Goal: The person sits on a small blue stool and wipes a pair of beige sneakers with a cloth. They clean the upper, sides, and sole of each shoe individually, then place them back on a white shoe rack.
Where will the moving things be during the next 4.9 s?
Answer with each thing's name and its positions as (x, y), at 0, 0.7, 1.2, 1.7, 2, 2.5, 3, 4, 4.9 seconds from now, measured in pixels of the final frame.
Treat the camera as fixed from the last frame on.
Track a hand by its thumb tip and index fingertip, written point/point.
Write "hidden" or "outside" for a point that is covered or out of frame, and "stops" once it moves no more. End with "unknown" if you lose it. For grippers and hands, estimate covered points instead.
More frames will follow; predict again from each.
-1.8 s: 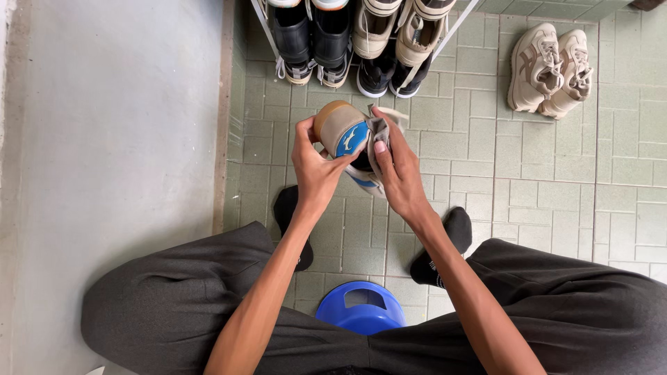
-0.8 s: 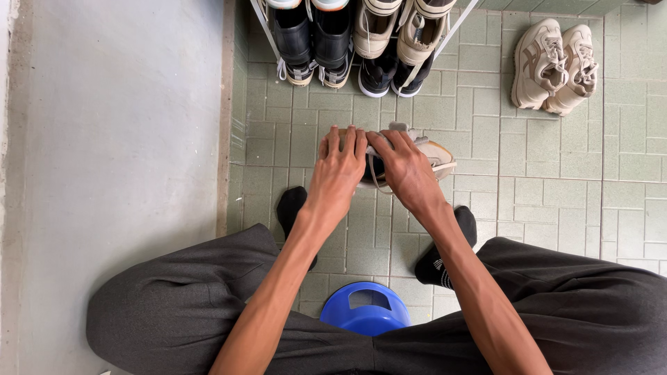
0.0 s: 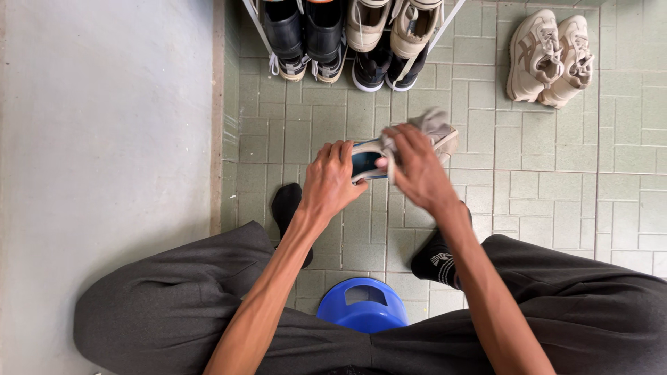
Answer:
beige sneaker with blue trim: (388, 155) (380, 121) (380, 115) (400, 128) (404, 138) (376, 174) (371, 185) (371, 137) (349, 117)
grey cloth: (422, 127) (422, 96) (402, 104) (456, 82) (454, 108) (405, 132) (415, 121) (390, 122) (407, 86)
left hand: (360, 180)/(349, 143) (355, 163)/(332, 140) (359, 162)/(336, 145) (366, 172)/(346, 145) (364, 182)/(350, 154) (386, 184)/(372, 125) (376, 162)/(372, 126) (387, 169)/(354, 115) (364, 155)/(322, 110)
right hand: (375, 158)/(384, 127) (403, 137)/(394, 119) (372, 160)/(368, 133) (448, 111)/(456, 84) (439, 113)/(465, 83) (399, 136)/(405, 119) (419, 111)/(403, 112) (380, 144)/(384, 105) (354, 150)/(365, 107)

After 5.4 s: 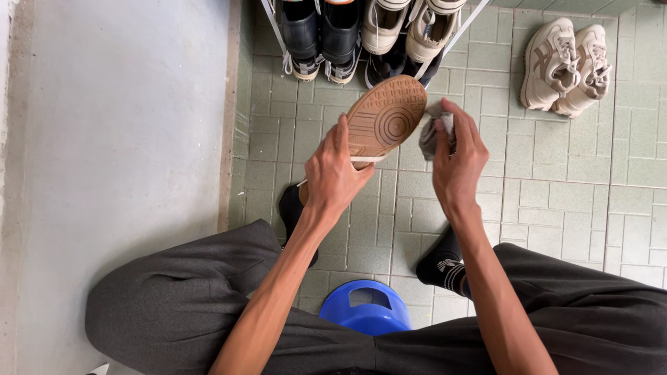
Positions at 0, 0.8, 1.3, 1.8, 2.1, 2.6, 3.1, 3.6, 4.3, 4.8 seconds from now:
beige sneaker with blue trim: (370, 132) (364, 137) (380, 158) (385, 155) (381, 150) (389, 154) (375, 146) (373, 167) (399, 147) (396, 149)
grey cloth: (435, 132) (418, 100) (393, 121) (394, 119) (435, 120) (448, 115) (423, 97) (397, 152) (437, 119) (431, 124)
left hand: (372, 163)/(340, 112) (375, 165)/(345, 119) (384, 182)/(372, 134) (384, 182)/(374, 132) (382, 179)/(361, 122) (396, 183)/(372, 131) (382, 173)/(354, 120) (372, 183)/(372, 130) (382, 183)/(373, 127) (387, 186)/(379, 128)
right hand: (439, 118)/(441, 99) (370, 150)/(389, 112) (379, 149)/(379, 119) (387, 151)/(381, 127) (437, 118)/(437, 100) (445, 119)/(445, 109) (398, 128)/(399, 99) (386, 192)/(381, 124) (428, 145)/(429, 95) (434, 120)/(430, 107)

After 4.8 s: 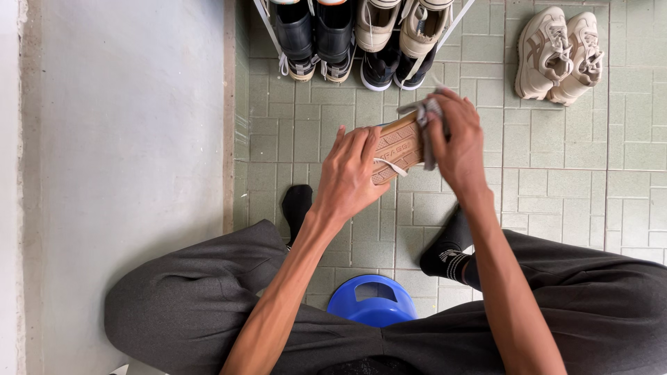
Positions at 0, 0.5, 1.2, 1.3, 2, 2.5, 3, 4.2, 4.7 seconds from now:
beige sneaker with blue trim: (394, 146) (396, 143) (385, 121) (387, 119) (396, 111) (391, 115) (389, 116) (367, 151) (380, 164)
grey cloth: (427, 120) (420, 112) (437, 103) (434, 103) (441, 105) (427, 109) (434, 108) (385, 124) (377, 140)
left hand: (387, 183)/(377, 126) (389, 179)/(373, 124) (377, 162)/(346, 115) (378, 159)/(349, 113) (385, 155)/(352, 108) (384, 156)/(349, 113) (382, 163)/(346, 122) (347, 182)/(369, 120) (368, 193)/(372, 122)
right hand: (430, 115)/(426, 103) (418, 126)/(410, 106) (434, 132)/(435, 106) (429, 138)/(429, 113) (443, 123)/(445, 106) (429, 133)/(425, 113) (445, 119)/(448, 105) (373, 200)/(380, 120) (374, 193)/(385, 140)

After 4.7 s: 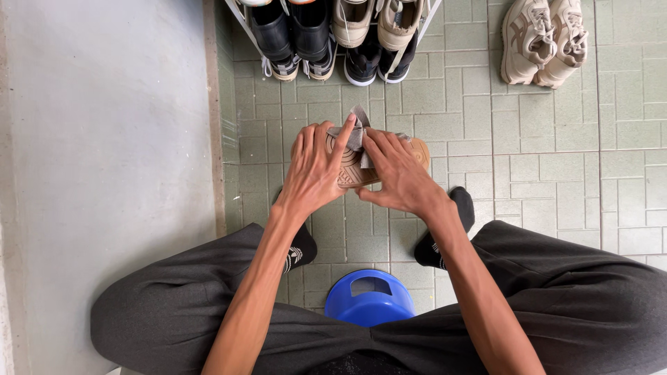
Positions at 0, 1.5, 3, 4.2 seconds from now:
beige sneaker with blue trim: (363, 159) (349, 164) (343, 158) (354, 163)
grey cloth: (359, 135) (370, 138) (366, 123) (371, 127)
left hand: (355, 189)/(348, 118) (354, 189)/(347, 146) (363, 173)/(338, 134) (367, 186)/(357, 143)
right hand: (359, 188)/(367, 135) (383, 180)/(362, 135) (363, 152)/(361, 130) (365, 142)/(355, 130)

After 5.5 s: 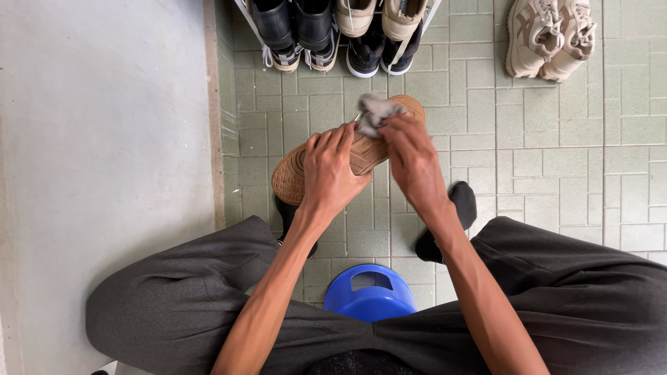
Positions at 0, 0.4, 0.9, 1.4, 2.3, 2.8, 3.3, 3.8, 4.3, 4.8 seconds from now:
beige sneaker with blue trim: (352, 151) (353, 149) (354, 148) (353, 148) (352, 149) (355, 148) (367, 161) (349, 155) (352, 147) (389, 81)
grey cloth: (377, 115) (367, 123) (362, 125) (376, 137) (377, 139) (378, 125) (394, 127) (389, 128) (395, 125) (413, 177)
left hand: (368, 173)/(349, 125) (371, 167)/(355, 132) (368, 165)/(355, 133) (365, 166)/(351, 119) (369, 171)/(351, 121) (372, 170)/(353, 121) (378, 183)/(367, 131) (358, 182)/(347, 126) (356, 157)/(349, 123) (393, 158)/(394, 124)
right hand: (389, 143)/(382, 131) (371, 152)/(363, 137) (370, 159)/(362, 145) (385, 162)/(362, 144) (389, 161)/(366, 148) (391, 148)/(375, 137) (415, 126)/(395, 112) (379, 175)/(373, 131) (383, 169)/(388, 128) (422, 120)/(420, 120)

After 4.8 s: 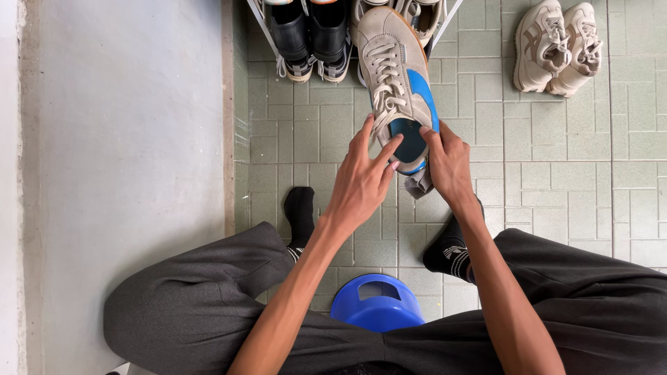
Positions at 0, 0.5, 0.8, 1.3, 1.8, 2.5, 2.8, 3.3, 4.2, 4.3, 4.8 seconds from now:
beige sneaker with blue trim: (398, 92) (386, 91) (380, 82) (377, 14) outside outside outside outside hidden hidden hidden
grey cloth: (419, 184) (408, 179) (402, 171) (412, 140) (385, 62) outside outside (401, 2) (418, 50) (423, 54) (403, 48)
cream sneaker with tan stripes: (541, 46) (541, 46) (541, 46) (541, 46) (541, 46) (541, 46) (541, 46) (541, 46) (541, 46) (541, 46) outside
cream sneaker with tan stripes: (579, 51) (579, 51) (579, 51) (579, 51) (579, 51) (579, 51) (579, 51) (579, 51) (579, 51) (579, 51) outside
left hand: (401, 166)/(402, 133) (403, 181)/(395, 153) (401, 162)/(391, 144) (391, 95)/(385, 72) outside outside outside outside (396, 36)/(388, 4) (394, 33)/outside (369, 24)/(365, 18)
right hand: (429, 129)/(425, 130) (427, 118)/(416, 146) (422, 104)/(411, 131) (380, 117)/(400, 42) (375, 19)/outside outside outside outside (422, 29)/(437, 21) (414, 27)/(439, 0) (408, 22)/(421, 1)

